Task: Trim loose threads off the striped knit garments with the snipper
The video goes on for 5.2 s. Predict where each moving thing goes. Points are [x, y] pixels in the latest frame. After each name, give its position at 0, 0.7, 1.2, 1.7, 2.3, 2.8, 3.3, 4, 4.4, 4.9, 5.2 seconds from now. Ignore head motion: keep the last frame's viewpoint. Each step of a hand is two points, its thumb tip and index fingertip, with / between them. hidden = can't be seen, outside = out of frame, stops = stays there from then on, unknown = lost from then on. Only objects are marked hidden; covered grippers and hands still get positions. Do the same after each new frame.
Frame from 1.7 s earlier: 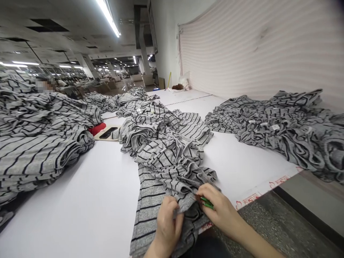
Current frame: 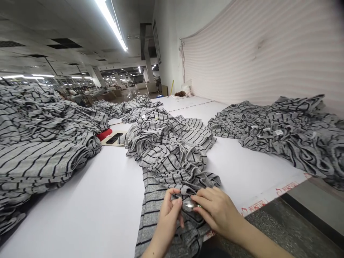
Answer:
green thread snipper: [193, 206] [215, 191] [208, 190] [200, 206] [209, 191] [206, 184] [206, 162] [216, 182] [183, 247] [183, 230] [183, 229]
left hand: [182, 196]/[180, 193] [184, 195]/[182, 193] [182, 167]/[181, 165] [186, 166]/[184, 165] [177, 208]/[180, 206] [205, 232]/[206, 214] [206, 233]/[208, 213] [154, 246]/[154, 232] [157, 256]/[152, 242] [156, 244]/[161, 242] [157, 240]/[162, 242]
right hand: [197, 206]/[192, 202] [206, 190]/[202, 190] [202, 187]/[200, 187] [198, 208]/[193, 205] [203, 192]/[200, 190] [200, 183]/[193, 176] [198, 158]/[199, 159] [210, 182]/[210, 182] [183, 247]/[170, 239] [182, 232]/[176, 233] [177, 232]/[171, 226]

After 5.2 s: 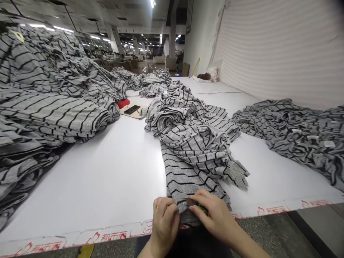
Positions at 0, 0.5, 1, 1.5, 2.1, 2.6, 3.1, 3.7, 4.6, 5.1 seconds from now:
green thread snipper: [199, 206] [195, 199] [199, 198] [193, 195] [194, 208] [207, 196] [205, 205] [207, 191] [193, 195] [215, 187]
left hand: [172, 207]/[178, 211] [173, 205]/[179, 208] [176, 187]/[178, 185] [178, 186]/[179, 183] [169, 183]/[169, 181] [177, 206]/[183, 209] [177, 205]/[183, 210] [179, 191]/[179, 187] [184, 185]/[183, 183] [184, 191]/[172, 170]
right hand: [192, 207]/[187, 201] [194, 199]/[188, 201] [195, 197]/[190, 191] [193, 194]/[188, 192] [192, 211]/[186, 211] [210, 199]/[200, 195] [198, 205]/[191, 201] [202, 193]/[198, 192] [195, 196]/[191, 194] [208, 190]/[207, 182]

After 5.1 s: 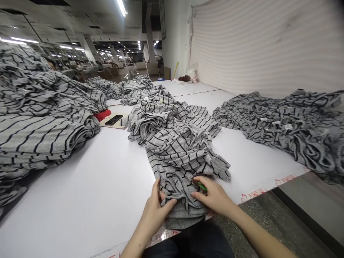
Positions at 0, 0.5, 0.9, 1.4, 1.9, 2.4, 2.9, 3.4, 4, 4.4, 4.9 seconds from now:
green thread snipper: [201, 187] [222, 186] [201, 212] [195, 188] [210, 182] [231, 174] [184, 187] [205, 196] [184, 202] [190, 196] [189, 200]
left hand: [172, 198]/[160, 178] [166, 165]/[164, 167] [169, 165]/[165, 168] [164, 181]/[161, 176] [185, 191]/[185, 185] [174, 182]/[177, 184] [170, 183]/[171, 185] [165, 171]/[169, 171] [167, 208]/[163, 205] [167, 203]/[168, 199] [165, 205]/[170, 206]
right hand: [195, 191]/[194, 183] [215, 183]/[211, 186] [194, 210]/[189, 209] [187, 186]/[188, 192] unknown

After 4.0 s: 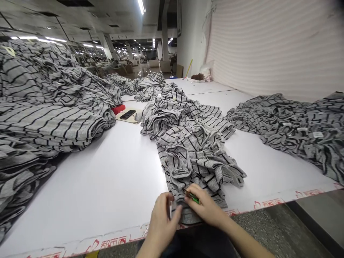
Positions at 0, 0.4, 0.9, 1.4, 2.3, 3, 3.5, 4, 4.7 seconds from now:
green thread snipper: [193, 197] [199, 192] [198, 196] [191, 192] [189, 192] [191, 204] [210, 190] [203, 204] [202, 199]
left hand: [176, 201]/[172, 197] [176, 196]/[178, 192] [174, 198]/[179, 199] [175, 184]/[175, 182] [178, 185]/[178, 180] [172, 186]/[170, 186] [178, 204]/[181, 203] [175, 205]/[182, 209] [176, 204]/[181, 209]
right hand: [187, 198]/[188, 201] [194, 192]/[192, 193] [190, 196]/[186, 191] [190, 193]/[186, 187] [191, 192]/[187, 189] [191, 206]/[186, 206] [209, 192]/[203, 187] [197, 205]/[192, 200] [195, 199]/[192, 198]

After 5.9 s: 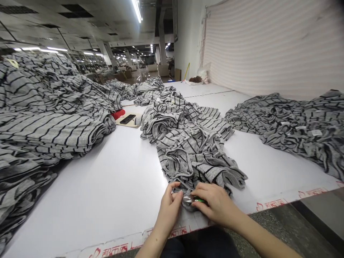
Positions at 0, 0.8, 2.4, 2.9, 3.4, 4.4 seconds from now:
green thread snipper: [195, 200] [205, 190] [222, 144] [212, 172] [198, 208] [199, 183]
bundle of grey striped knit garments: [188, 149] [187, 148] [186, 147] [174, 146] [162, 146] [156, 148]
left hand: [183, 188]/[181, 185] [183, 184]/[180, 181] [197, 152]/[194, 145] unknown
right hand: [194, 200]/[191, 198] [197, 191]/[195, 189] [219, 137]/[211, 139] unknown

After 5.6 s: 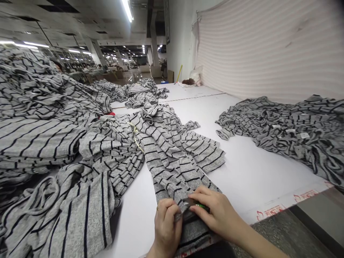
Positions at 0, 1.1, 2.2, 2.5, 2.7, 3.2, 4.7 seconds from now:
green thread snipper: [198, 206] [199, 191] [202, 202] [202, 200] [204, 195] [195, 203] [193, 200]
left hand: [176, 208]/[180, 213] [174, 199]/[175, 194] [160, 184]/[154, 184] [164, 196]/[162, 194] [181, 208]/[179, 205] [170, 207]/[173, 210] [173, 193]/[173, 191]
right hand: [193, 207]/[187, 202] [198, 196]/[191, 194] [194, 212]/[190, 202] [195, 203]/[193, 205] [195, 194]/[196, 203] [193, 207]/[187, 206] [189, 200]/[184, 198]

